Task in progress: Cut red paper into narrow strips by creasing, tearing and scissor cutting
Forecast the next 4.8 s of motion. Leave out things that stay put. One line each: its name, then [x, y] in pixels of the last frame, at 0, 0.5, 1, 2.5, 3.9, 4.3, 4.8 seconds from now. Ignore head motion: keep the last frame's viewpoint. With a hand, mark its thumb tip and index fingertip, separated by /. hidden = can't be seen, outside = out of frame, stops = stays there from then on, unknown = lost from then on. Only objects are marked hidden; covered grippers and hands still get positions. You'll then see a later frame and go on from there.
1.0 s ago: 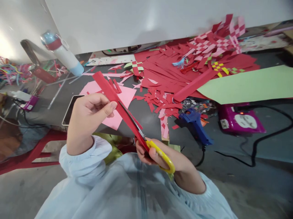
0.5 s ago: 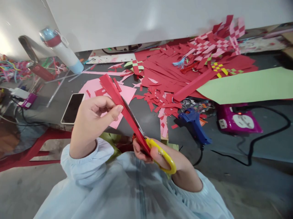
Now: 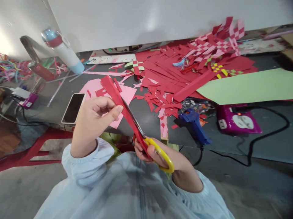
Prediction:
red paper strip: [126, 114] [125, 113] [124, 113] [130, 124] [128, 124] [126, 125] [135, 134]
left hand: [120, 108]/[116, 118] [120, 109]/[116, 118] [120, 109]/[116, 119] [119, 108]/[114, 117] [118, 109]/[114, 119] [113, 107]/[109, 115] [120, 111]/[115, 122]
right hand: [149, 151]/[145, 156] [149, 150]/[148, 154] [146, 151]/[148, 155] [149, 153]/[136, 155] [146, 153]/[143, 155] [145, 155]/[145, 156] [149, 154]/[136, 155]

